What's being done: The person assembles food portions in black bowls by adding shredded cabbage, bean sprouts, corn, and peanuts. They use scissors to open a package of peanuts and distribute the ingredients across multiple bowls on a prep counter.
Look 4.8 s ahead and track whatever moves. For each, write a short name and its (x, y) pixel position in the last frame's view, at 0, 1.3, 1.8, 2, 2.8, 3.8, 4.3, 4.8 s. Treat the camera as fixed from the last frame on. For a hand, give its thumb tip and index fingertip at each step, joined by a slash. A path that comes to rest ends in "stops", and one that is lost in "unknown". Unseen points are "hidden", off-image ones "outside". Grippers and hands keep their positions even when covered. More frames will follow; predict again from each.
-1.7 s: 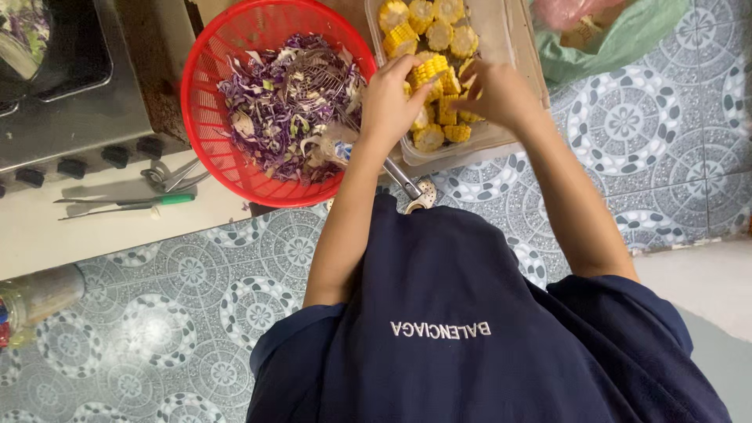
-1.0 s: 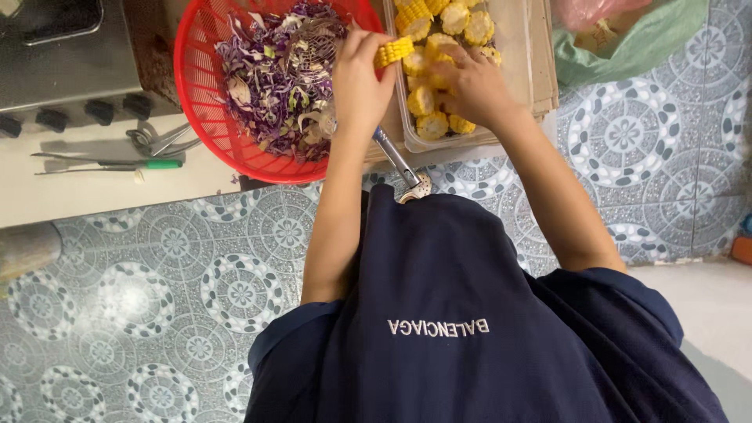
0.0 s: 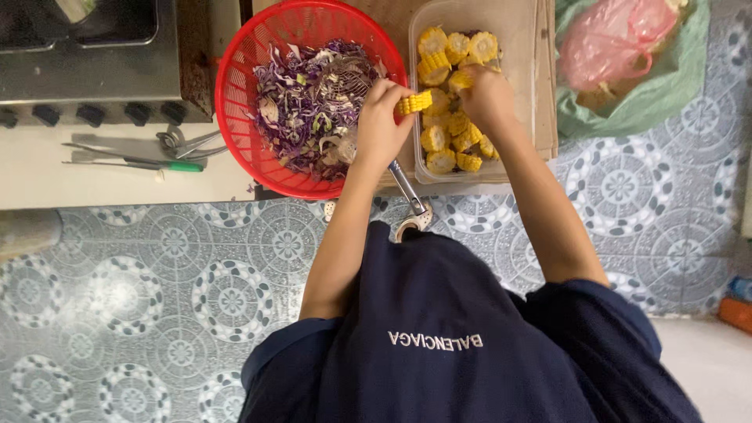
yellow corn cob slice: (415, 102) outside outside outside outside outside outside outside
yellow corn cob slice: (462, 80) (40, 161) outside outside (35, 32) stops
left hand: (413, 113)/(409, 95) outside outside outside outside outside outside outside
right hand: (458, 86)/(461, 63) outside outside outside outside outside outside outside

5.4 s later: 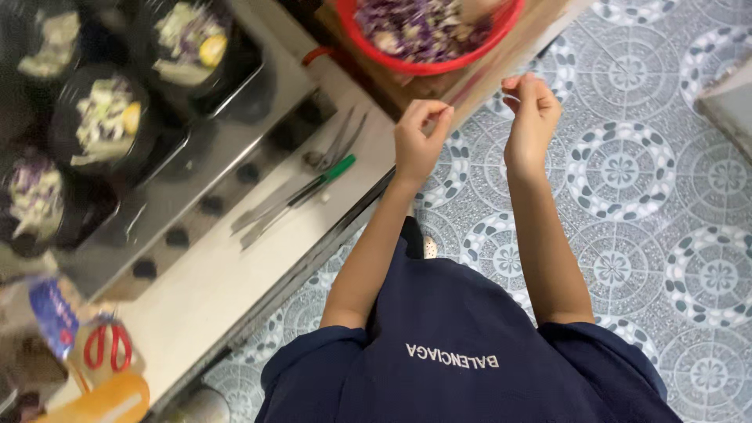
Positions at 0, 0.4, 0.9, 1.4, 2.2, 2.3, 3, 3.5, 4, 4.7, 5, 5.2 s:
yellow corn cob slice: hidden hidden hidden hidden hidden outside (423, 11) (308, 101) (135, 118) outside (29, 154) (24, 154)
left hand: (449, 108)/(445, 107) outside outside outside outside outside (431, 23)/(421, 27) (321, 108)/(303, 113) (145, 131)/(136, 134) (6, 177)/outside (30, 177)/(9, 178) (41, 179)/(23, 179)
right hand: (527, 78)/(511, 87) outside outside outside outside outside (432, 12)/(417, 7) (316, 99)/(305, 97) (146, 114)/(133, 109) (5, 150)/outside (34, 152)/(29, 154) (29, 149)/(16, 150)

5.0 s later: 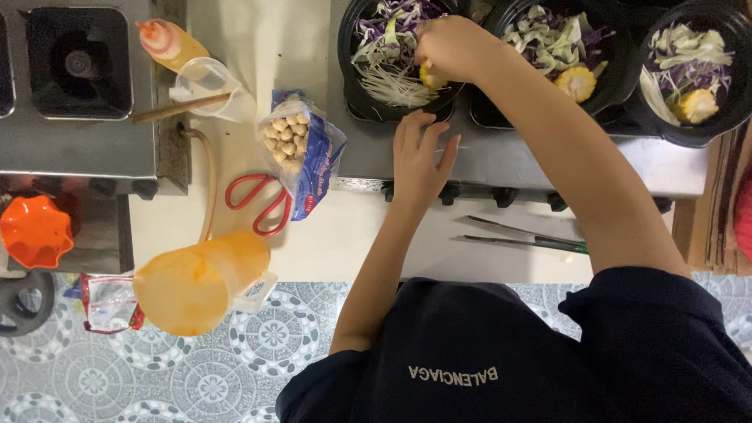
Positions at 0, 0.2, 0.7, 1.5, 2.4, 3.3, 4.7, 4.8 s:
left hand: (455, 139)/(444, 125) (461, 150)/(452, 138) (579, 217)/(581, 203) outside outside outside outside outside
right hand: (430, 71)/(418, 65) (432, 67)/(417, 52) (611, 199)/(593, 196) outside outside outside outside outside

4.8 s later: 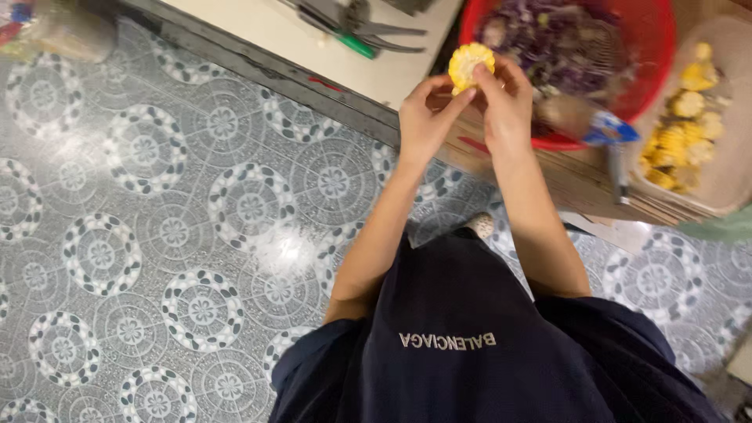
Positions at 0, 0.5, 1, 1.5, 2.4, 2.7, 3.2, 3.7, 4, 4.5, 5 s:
yellow corn cob slice: (471, 66) (394, 29) outside outside outside outside outside outside outside hidden hidden
left hand: (466, 95)/(454, 83) (374, 45)/(370, 34) outside outside outside outside outside (477, 160)/(477, 160) (514, 202)/(513, 203) (604, 128)/(602, 133) (628, 143)/(626, 130)
right hand: (481, 66)/(482, 58) (389, 25)/(393, 15) outside outside outside outside outside (511, 179)/(501, 171) (533, 249)/(523, 237) (625, 235)/(625, 226) (651, 200)/(665, 195)

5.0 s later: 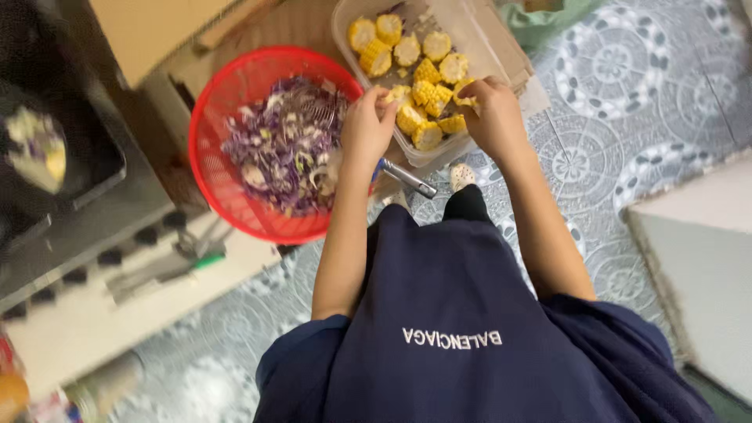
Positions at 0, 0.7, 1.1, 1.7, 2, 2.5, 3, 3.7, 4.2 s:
yellow corn cob slice: hidden hidden hidden (395, 17) (314, 101) (218, 252) (120, 234) outside outside
left hand: (394, 105)/(385, 96) (411, 79)/(399, 64) (404, 66)/(386, 55) (403, 28)/(383, 21) (320, 113)/(298, 108) (219, 262)/(210, 257) (124, 279)/(127, 268) outside outside
right hand: (463, 110)/(465, 97) (430, 77)/(403, 58) (429, 69)/(411, 56) (426, 38)/outside (333, 97)/(311, 82) (221, 247)/(203, 239) (124, 230)/(115, 217) outside outside

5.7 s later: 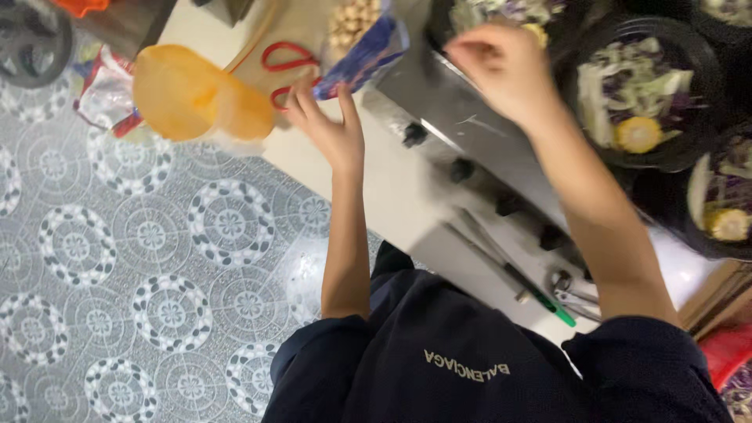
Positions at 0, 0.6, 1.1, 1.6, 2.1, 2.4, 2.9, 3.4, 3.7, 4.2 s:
blue and clear plastic bag of peanuts: (358, 41) (334, 49) (324, 120) (432, 229) (493, 271) (489, 274) (484, 284) (463, 267) (465, 276) (470, 278)
left hand: (348, 84)/(308, 74) (325, 79)/(321, 88) (321, 147)/(324, 145) (434, 260)/(431, 251) (512, 331)/(509, 313) (493, 286)/(504, 282) (504, 259)/(498, 252) (460, 216)/(446, 211) (460, 254)/(470, 241) (450, 299)/(468, 258)
right hand: (452, 52)/(452, 41) (355, 42)/(359, 40) (367, 120)/(367, 117) (477, 224)/(479, 221) (523, 284)/(538, 284) (506, 294)/(534, 276) (558, 278)/(552, 279) (600, 348)/(595, 346) (586, 342)/(600, 332) (496, 304)/(529, 294)

